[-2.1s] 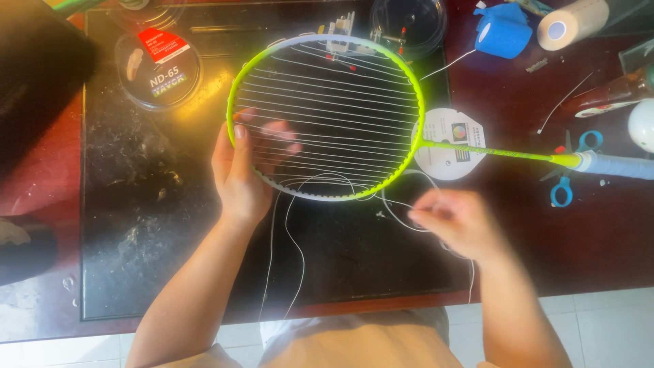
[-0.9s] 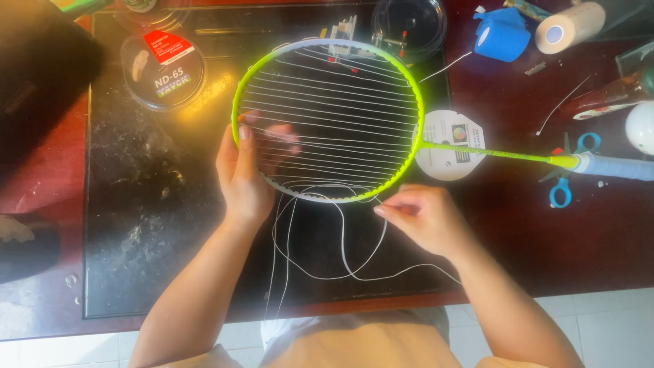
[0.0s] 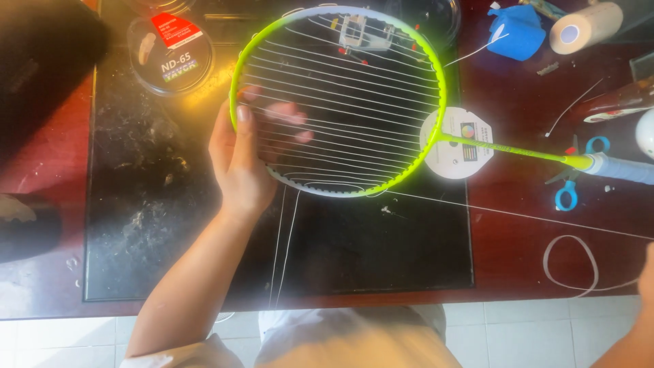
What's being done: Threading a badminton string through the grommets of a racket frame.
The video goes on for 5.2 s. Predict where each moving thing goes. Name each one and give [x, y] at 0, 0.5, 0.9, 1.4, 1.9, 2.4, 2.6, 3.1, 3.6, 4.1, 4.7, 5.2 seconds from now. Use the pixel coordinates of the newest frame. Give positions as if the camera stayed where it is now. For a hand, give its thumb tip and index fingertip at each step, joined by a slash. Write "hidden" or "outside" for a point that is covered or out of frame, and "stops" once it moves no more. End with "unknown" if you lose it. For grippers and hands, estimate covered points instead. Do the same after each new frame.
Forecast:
neon yellow badminton racket: [339, 102] [343, 104] [348, 76] [347, 69] [382, 80] [405, 95] [385, 98] [455, 66] [446, 68] [405, 75] [394, 86] [382, 94]
white badminton string: [521, 216] [466, 226] [400, 238] [438, 181] [325, 202] [355, 202] [345, 233] [354, 248] [351, 254] [325, 248] [322, 254] [329, 250]
left hand: [239, 107]/[258, 90] [244, 108]/[263, 97] [229, 74]/[253, 57] [225, 73]/[251, 54] [256, 99]/[287, 84] [250, 268]/[250, 253] [260, 253]/[258, 241] [235, 218]/[229, 209] [205, 300]/[200, 296] [188, 300]/[189, 297] [239, 310]/[232, 308] [251, 299]/[249, 299]

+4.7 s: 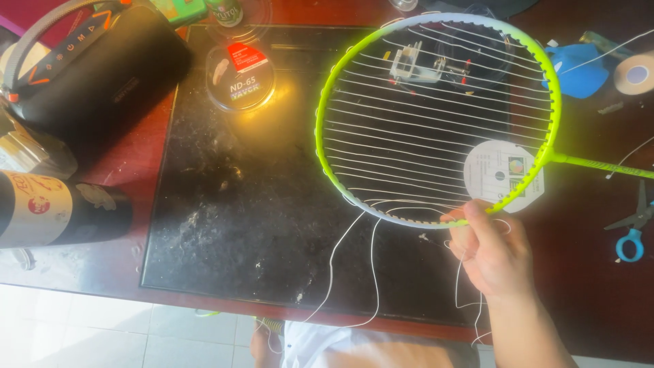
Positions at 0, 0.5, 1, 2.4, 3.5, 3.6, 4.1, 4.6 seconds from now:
neon yellow badminton racket: [439, 121] [428, 127] [419, 130] [406, 145] [408, 131] stops
white badminton string: [353, 276] [359, 273] [366, 277] [327, 243] [405, 255] [413, 256] [399, 223] [403, 224]
left hand: [265, 320]/[258, 317] [277, 311]/[275, 312] [283, 335]/[285, 334] [233, 205]/[209, 195] [333, 147]/[325, 160] [333, 149]/[325, 162] [328, 152]/[330, 165] [330, 150]/[329, 166]
right hand: [475, 208]/[453, 216] [467, 213]/[447, 219] [462, 211]/[442, 218] [453, 197]/[433, 211] unknown

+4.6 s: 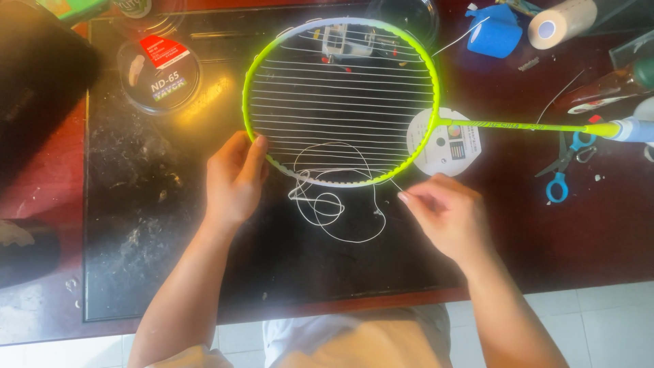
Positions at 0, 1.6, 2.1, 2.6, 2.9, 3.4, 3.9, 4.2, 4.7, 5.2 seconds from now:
neon yellow badminton racket: [342, 102] [342, 113] [340, 111] [340, 113] [339, 112] [336, 109] [322, 143] [322, 154] [328, 203] [369, 257]
white badminton string: [353, 202] [466, 252] [427, 241] [436, 246] [435, 250] [439, 256] [437, 250] [436, 254] [423, 268] [471, 295]
left hand: [263, 138]/[267, 155] [265, 144]/[268, 163] [264, 143]/[269, 160] [270, 148]/[273, 169] [269, 147]/[277, 159] [255, 157]/[267, 154] [241, 188]/[252, 185] [238, 194]/[249, 190] [281, 182]/[269, 136] [363, 202]/[337, 199]
right hand: [410, 196]/[418, 194] [586, 264]/[615, 231] [401, 192]/[397, 190] [420, 186]/[418, 186] [413, 190]/[412, 190] [417, 202]/[413, 192] [439, 173]/[423, 166] [433, 180]/[419, 179] [430, 213]/[417, 212] [442, 244]/[438, 233]

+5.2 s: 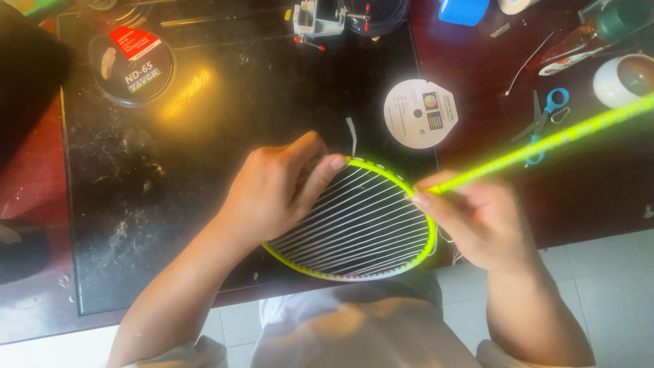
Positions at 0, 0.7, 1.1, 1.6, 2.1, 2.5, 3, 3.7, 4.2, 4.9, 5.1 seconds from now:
neon yellow badminton racket: [353, 218] [336, 273] [322, 257] [327, 252] [329, 258] [329, 263] [337, 254] [331, 248] stops
white badminton string: [450, 247] [412, 230] [412, 230] [434, 232] [432, 228] [418, 227] [415, 213] [409, 208] [404, 211] stops
left hand: [343, 166]/[320, 165] [320, 176]/[316, 169] [310, 160]/[293, 168] [309, 162]/[295, 170] [309, 171]/[295, 179] [308, 171]/[295, 177] [398, 200]/[390, 190] [367, 201]/[367, 196] [359, 202]/[360, 184] [354, 196]/[358, 186] [355, 199]/[356, 187]
right hand: [422, 203]/[418, 192] [331, 205]/[332, 196] [400, 186]/[389, 173] [381, 193]/[378, 192] [381, 191]/[375, 184] [426, 178]/[413, 166] [394, 174]/[391, 167] [380, 190]/[371, 185] [383, 193]/[382, 188] stops

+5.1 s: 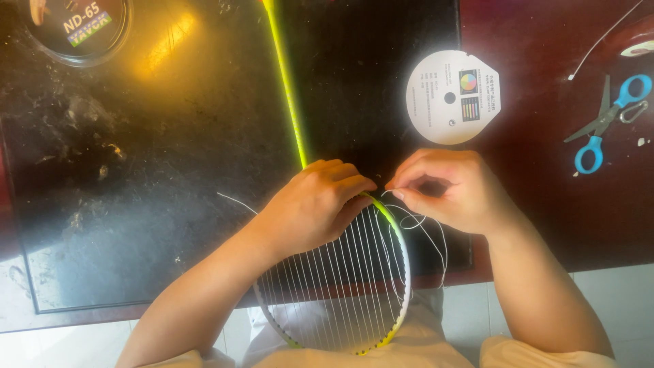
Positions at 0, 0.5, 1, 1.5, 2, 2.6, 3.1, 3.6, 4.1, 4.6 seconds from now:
white badminton string: [419, 220] [419, 224] [419, 225] [419, 228] [418, 229] [417, 230] [415, 230] [415, 229] [395, 232] [390, 234]
left hand: [367, 206]/[369, 190] [369, 206]/[370, 191] [368, 205]/[369, 191] [370, 206]/[369, 192] [368, 204]/[368, 192] [363, 219]/[366, 209] [370, 222]/[367, 212] [368, 219]/[367, 207] [356, 207]/[353, 196] [354, 214]/[354, 199]
right hand: [400, 196]/[400, 190] [397, 199]/[397, 194] [398, 204]/[392, 196] [396, 204]/[389, 194] [391, 206]/[389, 194] [391, 204]/[384, 190] [390, 204]/[387, 184] [390, 202]/[384, 189] [372, 210]/[370, 201] [375, 203]/[374, 199]

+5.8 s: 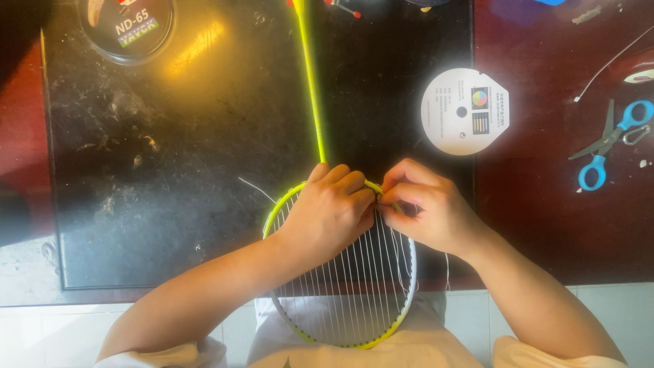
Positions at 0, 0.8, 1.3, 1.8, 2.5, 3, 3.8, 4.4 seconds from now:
neon yellow badminton racket: [341, 262] [348, 259] [348, 258] [348, 258] [351, 260] stops
left hand: [369, 214]/[365, 206] [352, 212]/[352, 202] [358, 215]/[355, 204] [354, 213]/[352, 202] [352, 213]/[358, 196] [350, 215]/[344, 207] [344, 209]/[341, 202] [339, 216]/[335, 208]
right hand: [385, 211]/[388, 203] [374, 202]/[368, 171] [377, 203]/[372, 172] [374, 201]/[378, 175] [371, 198]/[366, 169] [368, 200]/[368, 173] [366, 204]/[364, 172] [357, 202]/[353, 172]

